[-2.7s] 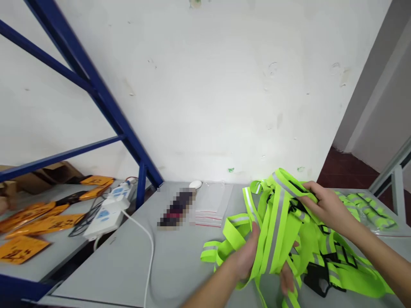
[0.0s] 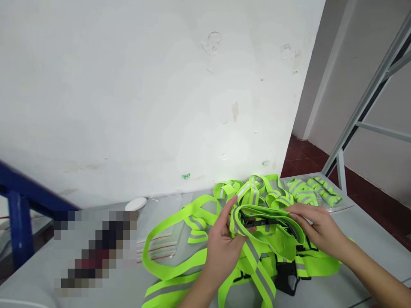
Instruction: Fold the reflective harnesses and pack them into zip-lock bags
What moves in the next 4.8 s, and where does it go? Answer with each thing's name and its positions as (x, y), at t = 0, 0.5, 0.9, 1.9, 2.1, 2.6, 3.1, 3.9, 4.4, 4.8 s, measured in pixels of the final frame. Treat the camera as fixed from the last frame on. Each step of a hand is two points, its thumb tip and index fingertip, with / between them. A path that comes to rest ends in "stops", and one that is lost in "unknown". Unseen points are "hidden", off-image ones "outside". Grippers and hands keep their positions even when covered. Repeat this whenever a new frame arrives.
neon green reflective harness: (265, 228) (260, 226) (260, 224) (260, 216) (259, 215) (253, 209) (257, 200) (288, 188) (274, 203) (267, 210)
left hand: (252, 225)/(234, 198) (252, 225)/(237, 205) (230, 219)/(244, 195) (236, 213)/(242, 203) (250, 232)/(242, 200) (251, 206)/(248, 202) (246, 185)/(238, 176) (252, 202)/(258, 183) (204, 190)/(213, 176) (289, 208)/(288, 203)
right hand: (293, 215)/(282, 216) (276, 237)/(267, 216) (281, 215)/(271, 211) (280, 211)/(273, 204) (279, 209)/(273, 203) (271, 206)/(266, 207) (268, 204)/(263, 195) (312, 188)/(315, 190) (307, 212)/(305, 204) (290, 223)/(282, 206)

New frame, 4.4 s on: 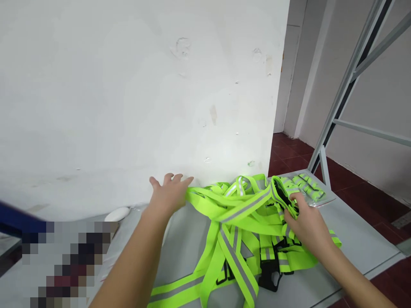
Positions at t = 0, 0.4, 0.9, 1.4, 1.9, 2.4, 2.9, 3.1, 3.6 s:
neon green reflective harness: (257, 204) (249, 211) (251, 219) (241, 230) (249, 244) (255, 257) (249, 233) (247, 226) (237, 220)
left hand: (185, 196)/(196, 181) (267, 208)/(270, 203) (255, 238)/(261, 215) (229, 245)/(232, 250) (246, 271)/(252, 261) (257, 282)/(257, 257) (243, 236)/(243, 224) (242, 238)/(247, 229) (234, 204)/(236, 198)
right hand: (288, 211)/(286, 203) (272, 222)/(263, 207) (253, 239)/(244, 211) (252, 242)/(249, 221) (251, 276)/(253, 257) (261, 289)/(256, 259) (250, 237)/(260, 232) (246, 234)/(261, 227) (238, 210)/(243, 209)

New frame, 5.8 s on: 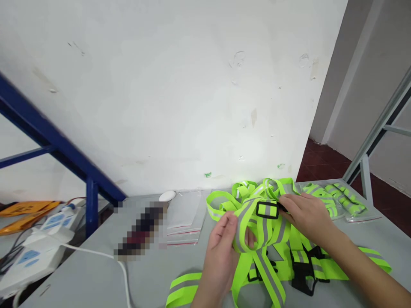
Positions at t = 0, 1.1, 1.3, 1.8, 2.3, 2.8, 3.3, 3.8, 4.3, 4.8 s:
neon green reflective harness: (260, 222) (265, 221) (268, 222) (274, 212) (287, 213) (268, 233) (272, 225) (279, 224) (274, 210) (266, 205)
left hand: (241, 215)/(246, 224) (273, 231)/(262, 208) (273, 230)/(265, 207) (277, 222)/(263, 198) (278, 231)/(283, 227) (269, 185)/(290, 181) (251, 164)/(250, 148) (279, 241)/(281, 205) (273, 205)/(269, 199) (263, 187)/(266, 192)
right hand: (281, 206)/(281, 206) (277, 224)/(265, 192) (278, 225)/(258, 203) (273, 211)/(268, 194) (285, 204)/(280, 187) (269, 240)/(262, 220) (263, 211)/(256, 206) (267, 208)/(259, 208) (281, 188)/(264, 195) (269, 230)/(266, 219)

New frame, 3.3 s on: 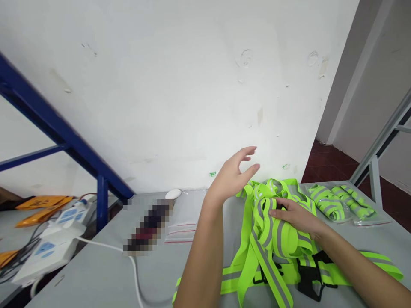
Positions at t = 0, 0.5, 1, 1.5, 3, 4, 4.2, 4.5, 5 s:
neon green reflective harness: (277, 226) (285, 225) (280, 211) (272, 205) (205, 173) (237, 184) (242, 185) (244, 185) (238, 183)
left hand: (258, 164)/(257, 148) (285, 242)/(287, 206) (278, 206)/(275, 199) (270, 187)/(272, 193) (202, 162)/(203, 167) (237, 177)/(235, 181) (241, 181)/(236, 185) (240, 178)/(235, 184) (235, 171)/(232, 176)
right hand: (269, 211)/(261, 206) (272, 209)/(264, 209) (287, 189)/(269, 195) (276, 232)/(272, 219) (290, 206)/(292, 201) (246, 191)/(238, 185) (242, 204)/(234, 196) (253, 195)/(248, 192) (269, 179)/(275, 179)

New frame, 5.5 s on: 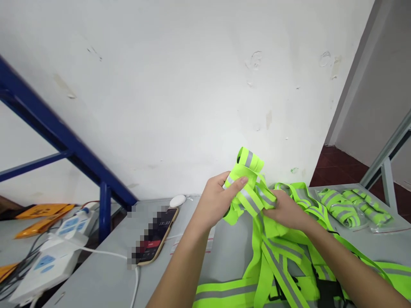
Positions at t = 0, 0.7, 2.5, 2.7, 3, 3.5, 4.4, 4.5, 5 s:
neon green reflective harness: (249, 188) (278, 218) (292, 210) (282, 230) (281, 213) (272, 208) (265, 216) (266, 212) (268, 199)
left hand: (249, 178)/(248, 183) (290, 240)/(280, 227) (296, 248)/(293, 232) unknown
right hand: (258, 211)/(254, 207) (284, 202)/(278, 208) (278, 211)/(264, 201) (280, 250)/(268, 250) (290, 264)/(275, 256) (295, 274)/(286, 266) (255, 210)/(265, 221) (257, 213)/(270, 223) (277, 220)/(281, 228)

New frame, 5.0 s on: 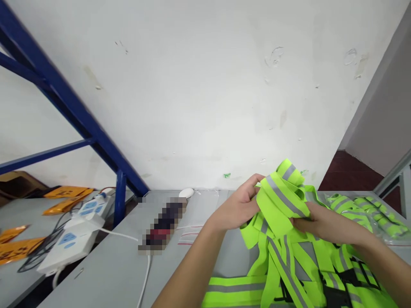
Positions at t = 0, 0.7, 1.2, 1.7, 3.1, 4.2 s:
neon green reflective harness: (280, 198) (281, 196) (286, 207) (271, 212) (285, 195) (266, 219)
left hand: (277, 197)/(274, 188) (274, 191)/(281, 180) (286, 207)/(286, 194) (277, 196)/(267, 197) (276, 186)/(272, 178) (223, 209)/(226, 203)
right hand: (289, 220)/(291, 229) (273, 219)/(269, 212) (289, 212)/(276, 201) (272, 229)/(266, 200) (277, 202)/(273, 194) (268, 237)/(260, 228)

